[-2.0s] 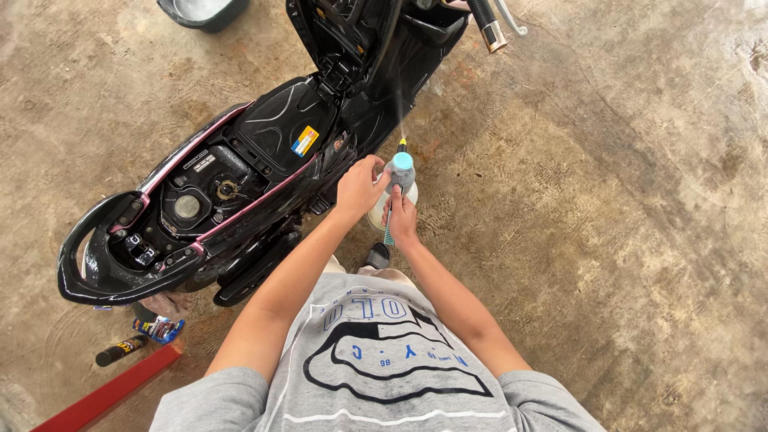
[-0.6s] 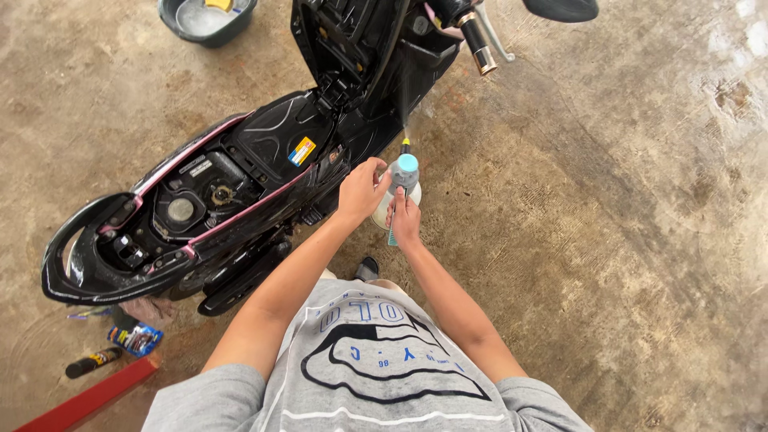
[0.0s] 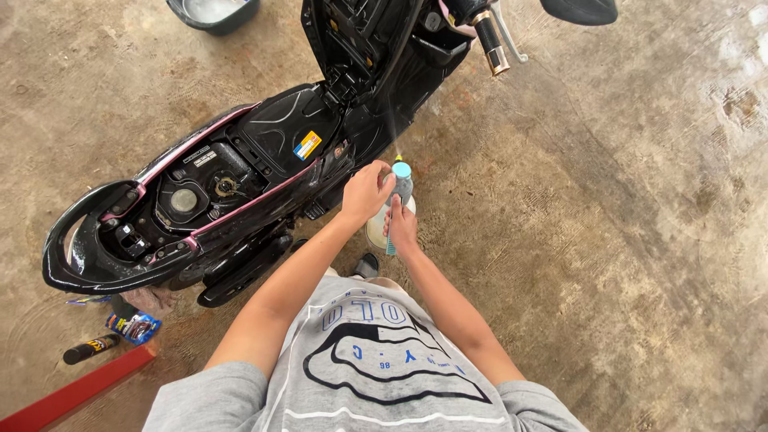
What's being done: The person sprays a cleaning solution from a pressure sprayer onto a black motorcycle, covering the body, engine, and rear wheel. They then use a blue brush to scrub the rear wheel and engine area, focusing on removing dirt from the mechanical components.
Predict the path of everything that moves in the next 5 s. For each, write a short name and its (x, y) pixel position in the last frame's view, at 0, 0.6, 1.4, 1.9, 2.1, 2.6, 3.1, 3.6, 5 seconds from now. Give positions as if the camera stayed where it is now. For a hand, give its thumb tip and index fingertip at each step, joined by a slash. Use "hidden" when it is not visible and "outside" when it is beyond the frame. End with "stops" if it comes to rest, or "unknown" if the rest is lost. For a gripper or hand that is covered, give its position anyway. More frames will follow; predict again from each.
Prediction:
pressure sprayer bottle with teal pump: (396, 202) (402, 195) (404, 197) (402, 199) (401, 198) (400, 203) (377, 213) (361, 204) (331, 126)
left hand: (393, 177)/(387, 171) (396, 176)/(389, 169) (395, 176)/(387, 170) (395, 181)/(388, 173) (394, 180)/(386, 172) (393, 182)/(386, 175) (374, 186)/(368, 179) (356, 180)/(346, 177) (326, 96)/(320, 97)
right hand: (398, 196)/(389, 215) (403, 190)/(392, 207) (408, 191)/(394, 207) (406, 194)/(394, 211) (405, 194)/(393, 211) (405, 195)/(393, 215) (380, 207)/(376, 227) (360, 193)/(358, 215) (339, 119)/(337, 142)

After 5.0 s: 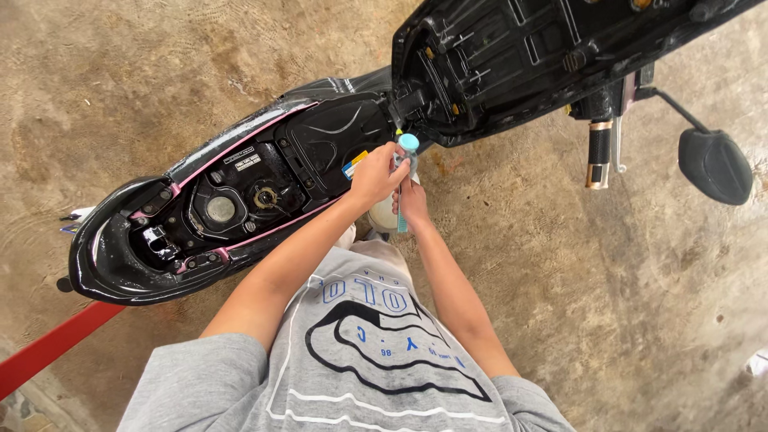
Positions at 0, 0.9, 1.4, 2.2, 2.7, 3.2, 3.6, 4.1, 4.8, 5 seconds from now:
pressure sprayer bottle with teal pump: (398, 182) (459, 240) (486, 269) (477, 289) (422, 326) (316, 417) outside (372, 423) (453, 394) (499, 366)
left hand: (407, 163)/(399, 156) (498, 222)/(484, 222) (542, 266)/(525, 267) (489, 282)/(474, 268) (434, 322)/(419, 314) (307, 430)/(296, 425) outside outside (487, 412)/(477, 407) (522, 378)/(507, 370)
right hand: (406, 169)/(396, 190) (433, 238)/(437, 245) (459, 259)/(458, 257) (472, 272)/(468, 288) (417, 308)/(422, 320) (316, 388)/(323, 395) (304, 409)/(310, 416) (369, 389)/(371, 394) (429, 372)/(431, 363) (477, 364)/(476, 348)

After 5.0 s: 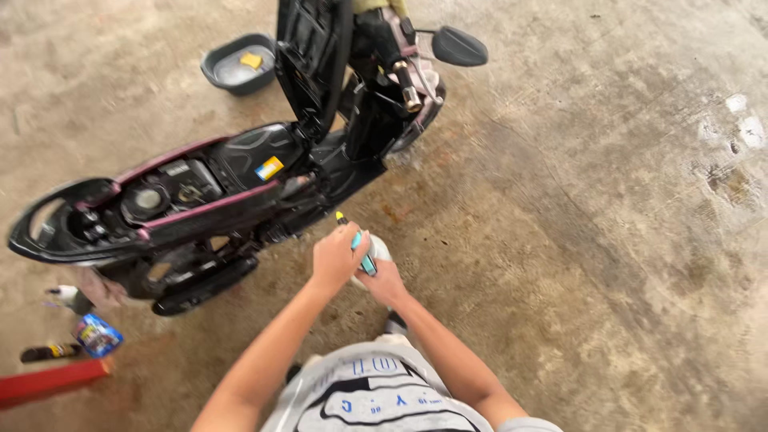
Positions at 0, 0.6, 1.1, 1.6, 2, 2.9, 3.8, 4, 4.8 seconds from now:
pressure sprayer bottle with teal pump: (366, 254) (448, 228) (473, 188) (508, 146) (527, 108) (545, 56) outside (487, 5) outside
left hand: (368, 235)/(357, 237) (459, 200)/(452, 202) (502, 153)/(488, 163) (532, 107)/(516, 116) (560, 26)/(549, 47) (562, 9)/(549, 19) outside outside outside
right hand: (355, 270)/(359, 262) (441, 232)/(436, 247) (476, 193)/(471, 211) (505, 149)/(499, 168) (504, 136)/(508, 143) (530, 68)/(536, 83) outside/(500, 12) (485, 4)/(496, 18) outside

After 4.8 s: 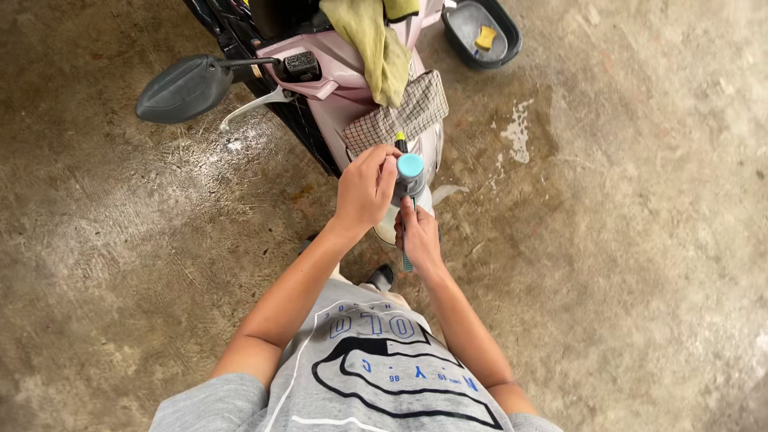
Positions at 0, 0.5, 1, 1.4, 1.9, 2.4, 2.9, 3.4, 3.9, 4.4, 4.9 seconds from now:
pressure sprayer bottle with teal pump: (402, 196) (382, 213) (446, 210) (460, 212) (426, 171) (420, 125) (442, 102) (506, 91) (528, 88) (517, 81) (498, 98)
pale yellow-green cloth: (372, 46) (372, 46) (372, 46) (372, 46) (372, 46) (359, 26) (379, 33) (452, 86) outside (324, 2) (312, 13)
green cloth with dark backing and black trim: (401, 8) (401, 8) (401, 8) (401, 8) (401, 8) outside outside (469, 54) (445, 2) (381, 33) (414, 120)
left hand: (392, 157)/(397, 153) (404, 183)/(386, 178) (472, 191)/(457, 180) (494, 194)/(479, 181) (438, 113)/(431, 114) (383, 32)/outside (397, 17)/outside (496, 50)/(470, 54) outside (344, 25)/outside (422, 102)/(431, 74)
right hand: (407, 198)/(399, 221) (385, 214)/(383, 235) (436, 213)/(429, 234) (449, 216)/(442, 234) (420, 180)/(423, 194) (422, 134)/(426, 149) (443, 112)/(450, 126) (506, 109)/(514, 117) (533, 100)/(541, 107) (522, 88)/(526, 100) (516, 86)/(514, 113)

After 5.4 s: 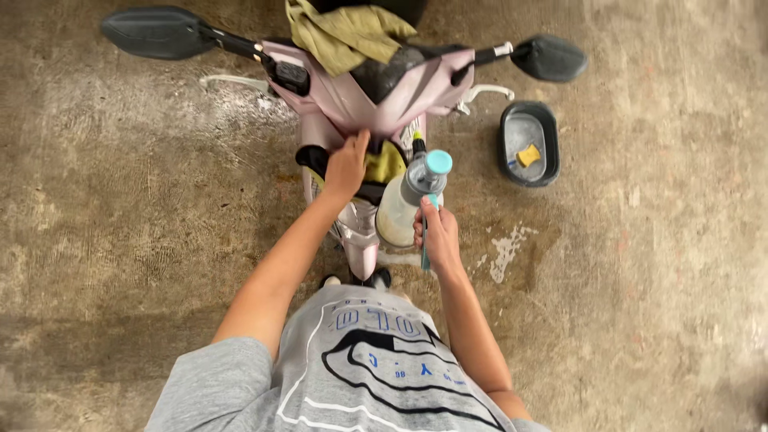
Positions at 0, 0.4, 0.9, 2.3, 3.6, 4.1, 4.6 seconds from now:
pressure sprayer bottle with teal pump: (410, 199) (397, 199) (400, 145) (405, 147) (457, 251) (435, 268) (421, 278)
green cloth with dark backing and black trim: (362, 168) (361, 159) (378, 31) (349, 48) (340, 111) stops
left hand: (367, 156)/(368, 128) (361, 174)/(369, 152) (355, 59)/(357, 19) (344, 67)/(320, 30) (479, 216)/(468, 216) (450, 260)/(426, 241) (405, 303)/(387, 291)
right hand: (427, 199)/(420, 218) (417, 194)/(413, 216) (437, 150)/(418, 171) (434, 147)/(420, 170) (432, 261)/(435, 267) (452, 258)/(437, 278) (447, 270)/(429, 287)

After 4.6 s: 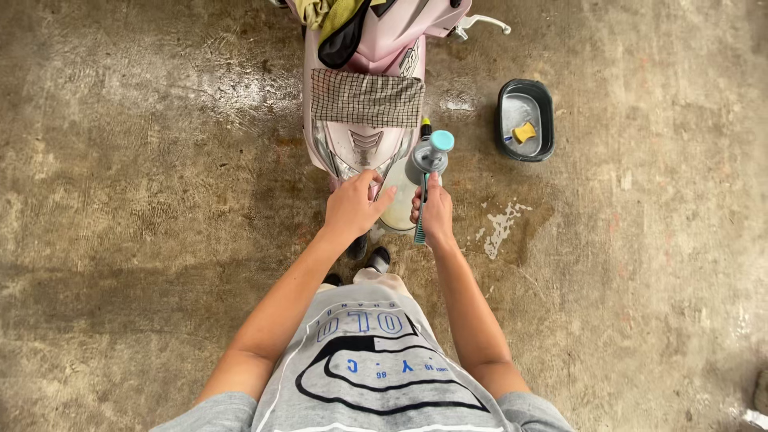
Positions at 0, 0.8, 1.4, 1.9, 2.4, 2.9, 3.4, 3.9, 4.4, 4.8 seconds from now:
pressure sprayer bottle with teal pump: (413, 182) (380, 247) (379, 258) (421, 231) (456, 206) (525, 179) (557, 170) (569, 133) (578, 62) (590, 25)
left hand: (395, 190)/(378, 184) (387, 233)/(374, 227) (390, 227)/(372, 225) (448, 211)/(431, 200) (493, 185)/(476, 176) (557, 150)/(537, 149) (612, 120)/(593, 123) (597, 92)/(584, 95) (615, 15)/(603, 18) outside
right hand: (437, 172)/(420, 193) (393, 236)/(383, 256) (393, 238)/(384, 258) (422, 234)/(408, 247) (455, 210)/(437, 222) (513, 182)/(497, 199) (524, 183)/(525, 196) (547, 147)/(546, 149) (554, 93)/(551, 95) (560, 53)/(562, 62)

